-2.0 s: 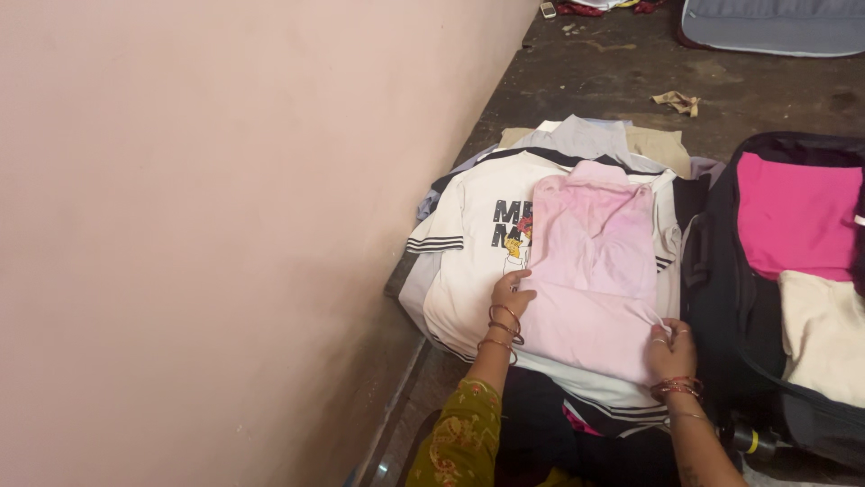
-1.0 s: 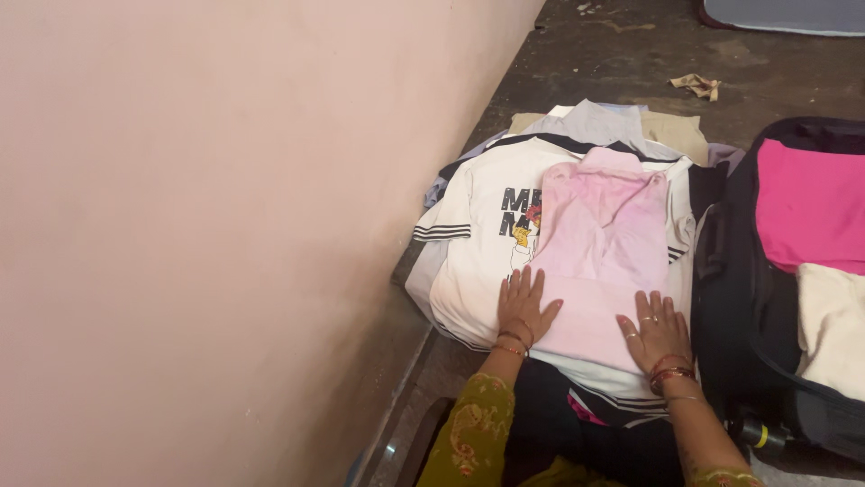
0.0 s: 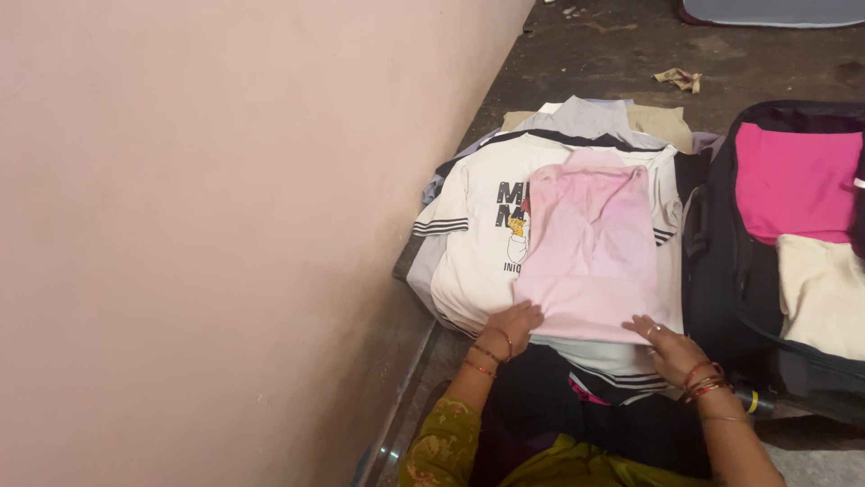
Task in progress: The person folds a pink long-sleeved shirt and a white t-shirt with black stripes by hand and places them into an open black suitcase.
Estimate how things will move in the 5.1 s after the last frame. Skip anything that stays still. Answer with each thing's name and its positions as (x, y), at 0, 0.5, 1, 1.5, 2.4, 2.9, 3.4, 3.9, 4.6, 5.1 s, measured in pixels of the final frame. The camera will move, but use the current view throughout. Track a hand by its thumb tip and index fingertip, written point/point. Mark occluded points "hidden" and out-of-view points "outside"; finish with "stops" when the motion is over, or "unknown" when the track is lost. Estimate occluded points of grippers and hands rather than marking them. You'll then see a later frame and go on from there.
light pink long-sleeved shirt: (589, 248) (589, 258) (585, 250) (588, 243) (585, 255) (581, 255) (577, 283) (577, 272) (572, 277) (577, 280)
left hand: (525, 333)/(542, 318) (533, 291)/(521, 282) (531, 258)/(523, 254) (582, 274)/(571, 246) (552, 326)/(537, 275) (527, 306)/(540, 291) (521, 291)/(509, 276) (566, 282)/(550, 251) (572, 321)/(537, 313) (586, 291)/(575, 283)
right hand: (658, 352)/(625, 322) (651, 297)/(659, 285) (645, 266)/(655, 268) (591, 276)/(598, 250) (603, 334)/(614, 284) (628, 324)/(614, 291) (638, 294)/(640, 279) (607, 280)/(624, 254) (575, 290)/(592, 262) (598, 315)/(605, 291)

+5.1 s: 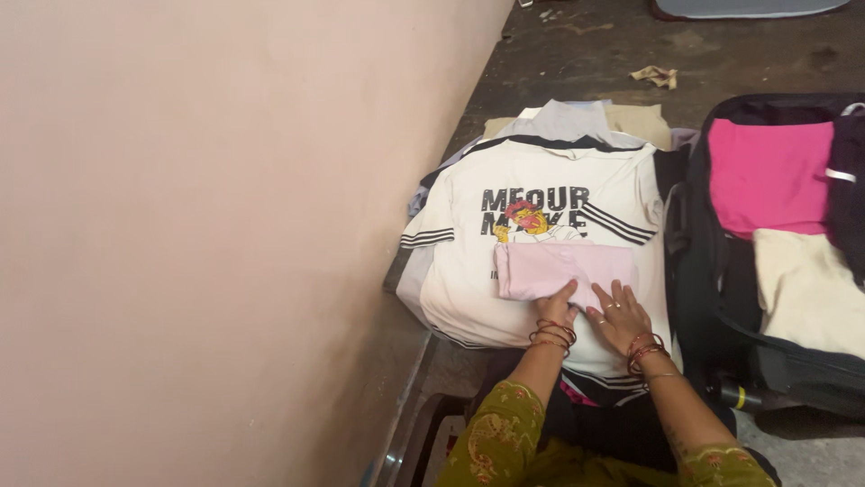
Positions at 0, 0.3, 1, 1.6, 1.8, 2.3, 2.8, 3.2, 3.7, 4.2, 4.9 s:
light pink long-sleeved shirt: (566, 273) (576, 283) (775, 262) (775, 161) (763, 173) (754, 156) (758, 174) stops
left hand: (576, 283)/(564, 277) (575, 283)/(578, 275) (702, 227)/(708, 218) (744, 163)/(727, 168) (735, 225)/(727, 195) (731, 242)/(718, 229) (641, 291)/(611, 258) (623, 329)/(596, 283) (582, 315)/(550, 275) (504, 296)/(464, 281) (480, 297)/(446, 305)
right hand: (588, 308)/(595, 283) (622, 300)/(627, 292) (806, 277)/(830, 254) (787, 219)/(795, 205) (763, 234)/(760, 237) (730, 205)/(749, 166) (716, 232)/(724, 208) (626, 264)/(661, 224) (617, 317)/(639, 291) (621, 327)/(659, 311) (630, 344)/(658, 342)

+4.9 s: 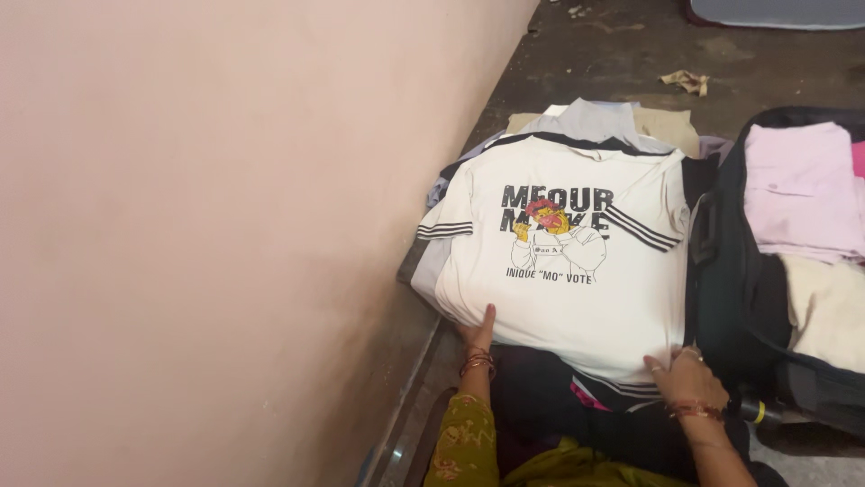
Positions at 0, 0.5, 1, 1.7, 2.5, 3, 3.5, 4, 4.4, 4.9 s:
left hand: (495, 298)/(460, 303) (496, 309)/(496, 314) (502, 314)/(490, 317) (458, 318)/(433, 306) (576, 286)/(533, 249) (569, 284)/(529, 248) stops
right hand: (647, 358)/(675, 358) (632, 379)/(655, 395) (655, 367)/(656, 377) (658, 364)/(671, 374) (613, 291)/(627, 269) (636, 212)/(660, 191) (591, 185)/(601, 156) (588, 173)/(603, 156) (643, 165)/(652, 169) (655, 170)/(658, 176)

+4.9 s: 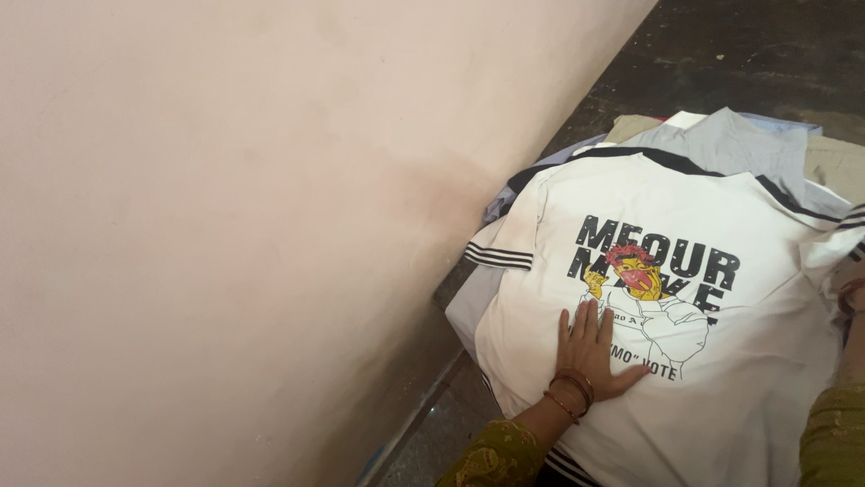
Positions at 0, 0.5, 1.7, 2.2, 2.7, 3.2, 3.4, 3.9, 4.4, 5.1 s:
white printed t-shirt with black stripes: (649, 318) (643, 318) (631, 342) (625, 337) (617, 334) (619, 334) (619, 334) (620, 333) (611, 331) (606, 331)
left hand: (646, 372)/(603, 308) (647, 373)/(603, 310) (652, 379)/(612, 320) (683, 410)/(654, 361) (691, 449)/(679, 445) outside outside (679, 465)/(662, 453) (694, 335)/(686, 345) (678, 236)/(666, 225)
right hand: (826, 240)/(829, 246) (819, 223)/(821, 224) (729, 460)/(758, 435) outside outside outside (697, 485)/(713, 464) (690, 427)/(730, 387) (681, 417)/(705, 380) (675, 425)/(699, 387)

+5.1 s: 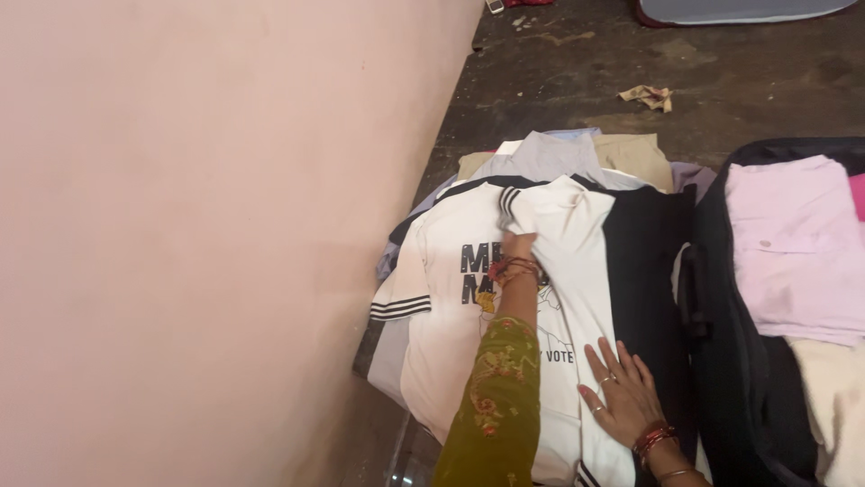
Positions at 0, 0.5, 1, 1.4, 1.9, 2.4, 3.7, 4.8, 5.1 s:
left hand: (538, 229)/(527, 223) (509, 234)/(506, 236) (511, 221)/(503, 214) (574, 242)/(579, 235) (585, 270)/(569, 276) (579, 221)/(563, 216) (611, 314)/(596, 306) (605, 325)/(587, 287) (602, 374)/(585, 332)

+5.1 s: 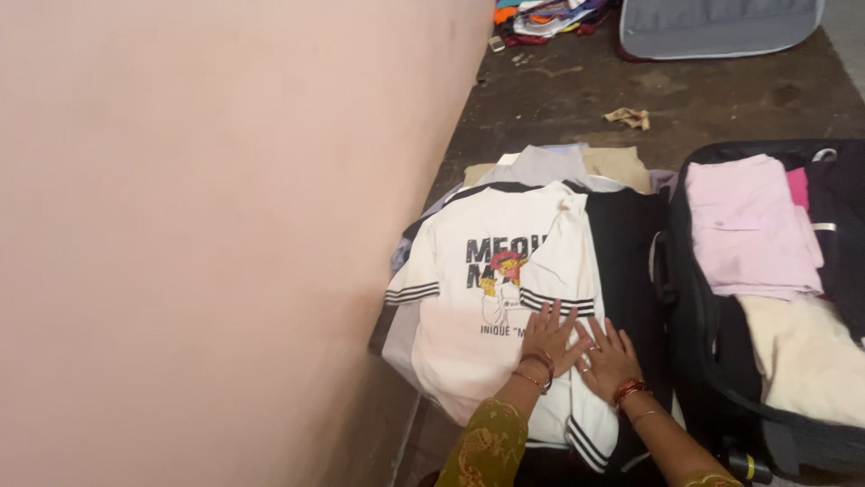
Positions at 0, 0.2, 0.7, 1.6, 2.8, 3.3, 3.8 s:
left hand: (588, 343)/(573, 310) (592, 366)/(576, 330) (595, 412)/(575, 379) (593, 431)/(595, 423) (537, 352)/(511, 322) (440, 302)/(409, 294) (420, 303)/(405, 283)
right hand: (576, 361)/(579, 327) (580, 368)/(582, 333) (593, 414)/(592, 371) (598, 422)/(622, 379) (565, 362)/(571, 326) (565, 364)/(571, 329) (566, 370)/(572, 335)

